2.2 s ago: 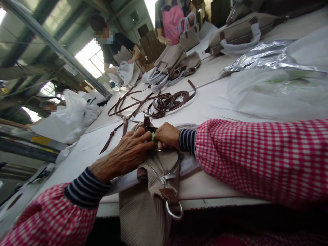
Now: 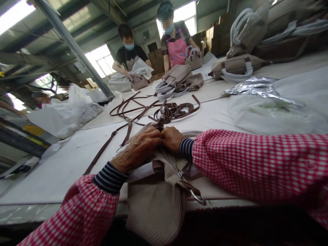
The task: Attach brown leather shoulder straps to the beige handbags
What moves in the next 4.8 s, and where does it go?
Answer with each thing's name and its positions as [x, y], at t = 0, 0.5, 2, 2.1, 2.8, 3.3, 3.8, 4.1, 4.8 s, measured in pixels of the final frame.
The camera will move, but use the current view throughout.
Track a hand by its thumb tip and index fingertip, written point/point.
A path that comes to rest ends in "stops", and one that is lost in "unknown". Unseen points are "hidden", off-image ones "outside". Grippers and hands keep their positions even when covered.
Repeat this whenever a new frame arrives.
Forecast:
beige handbag with wrapped handles: [159, 181] [156, 181] [158, 181] [161, 175] [169, 164] [168, 161] [169, 165] [170, 168] [167, 173]
left hand: [161, 143]/[160, 151] [159, 142]/[160, 146] [156, 137]/[160, 137] [155, 137]/[161, 136] [165, 141]/[170, 139] unknown
right hand: [160, 141]/[162, 141] [169, 143]/[163, 143] [166, 147]/[166, 146] [165, 141]/[165, 140] [175, 145]/[175, 141] [174, 143]/[174, 140] [263, 107]/[259, 111] [317, 122]/[320, 126] [297, 157]/[309, 167]

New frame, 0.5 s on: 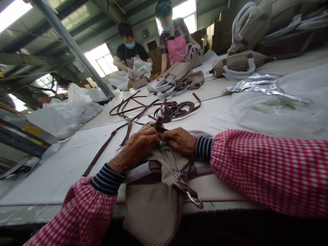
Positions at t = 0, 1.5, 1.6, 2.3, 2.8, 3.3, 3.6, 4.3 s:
beige handbag with wrapped handles: [156, 181] [158, 181] [161, 175] [169, 163] [169, 160] [170, 165] [170, 167] [167, 172]
left hand: [159, 141]/[160, 146] [156, 136]/[160, 136] [155, 136]/[161, 135] [165, 140]/[170, 139] unknown
right hand: [169, 142]/[163, 142] [166, 146]/[166, 146] [165, 140]/[165, 140] [176, 144]/[175, 140] [175, 142]/[174, 139] [268, 104]/[264, 108] [324, 120]/[327, 123] [304, 156]/[316, 167]

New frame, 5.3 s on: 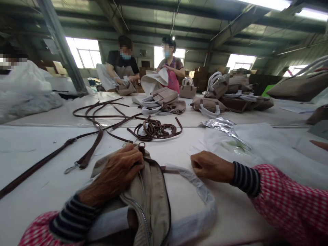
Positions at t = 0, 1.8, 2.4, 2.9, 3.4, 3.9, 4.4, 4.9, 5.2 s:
beige handbag with wrapped handles: [138, 202] [140, 185] [136, 211] [137, 206] [138, 206] [140, 208] [141, 208] [134, 215] [135, 220]
coiled brown leather strap: [168, 129] [175, 118] [182, 152] [172, 144] [173, 141] [173, 142] [173, 141] [170, 146] [154, 165]
right hand: [197, 169]/[198, 170] [183, 128]/[182, 127] [198, 166]/[201, 169] [186, 152]/[183, 152] [181, 159]/[179, 160] [191, 167]/[194, 169] [182, 156]/[177, 152] [175, 152]/[173, 154] [161, 166]/[161, 172]

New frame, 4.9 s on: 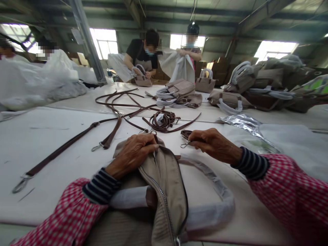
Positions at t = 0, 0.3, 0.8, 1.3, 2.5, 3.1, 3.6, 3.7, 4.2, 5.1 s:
beige handbag with wrapped handles: [151, 195] [152, 199] [152, 202] [152, 200] [154, 190] [157, 184] [152, 189] [151, 190] [149, 195] [149, 195]
coiled brown leather strap: [188, 137] [171, 153] [168, 154] [166, 153] [192, 146] [193, 147] [175, 153] [179, 149] [185, 151] [185, 151]
left hand: [158, 144]/[154, 150] [158, 144]/[153, 150] [158, 145]/[155, 150] [158, 149]/[158, 153] [156, 149]/[153, 154] [158, 152]/[160, 150] [157, 150]/[157, 154] [157, 149]/[156, 152] [157, 143]/[155, 147] [155, 141]/[155, 145]
right hand: [191, 144]/[189, 146] [177, 155]/[177, 161] [175, 155]/[175, 160] [169, 156]/[172, 159] [163, 155]/[158, 152] [162, 153]/[161, 154] [177, 156]/[175, 158] [183, 150]/[184, 155] [164, 139]/[169, 141] [156, 137]/[160, 143]

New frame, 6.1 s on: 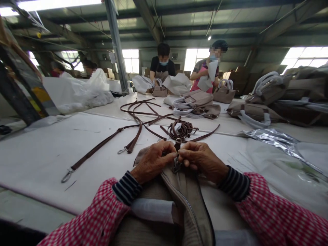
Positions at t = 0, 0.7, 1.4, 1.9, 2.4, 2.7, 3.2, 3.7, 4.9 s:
beige handbag with wrapped handles: [172, 205] [172, 205] [171, 224] [176, 233] [175, 229] [184, 226] [174, 244] [171, 235] [153, 192]
coiled brown leather strap: [204, 164] [204, 164] [200, 164] [192, 169] [191, 170] [184, 178] [166, 173] [159, 186] hidden
left hand: [177, 153]/[175, 158] [179, 154]/[175, 158] [172, 199]/[186, 210] [166, 188]/[176, 202] [161, 193]/[161, 202] [169, 192]/[162, 197] [172, 194]/[162, 194] [168, 179]/[160, 188] [171, 183]/[170, 166]
right hand: [178, 151]/[182, 157] [178, 152]/[180, 156] [213, 171]/[210, 166] [191, 192]/[187, 190] [192, 193]/[187, 192] [200, 187]/[196, 183] [169, 222]/[166, 209] [172, 219]/[166, 187] [176, 168]/[168, 193]

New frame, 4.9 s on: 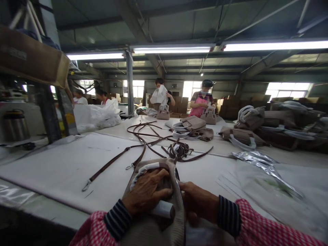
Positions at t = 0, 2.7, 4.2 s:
beige handbag with wrapped handles: [156, 202] [212, 139] [212, 139]
long brown leather strap: hidden [157, 150] [116, 159]
left hand: [171, 193]/[170, 179] [146, 165]/[144, 164] [134, 152]/[134, 153]
right hand: [174, 179]/[168, 202] [181, 147]/[182, 149] [131, 137]/[133, 137]

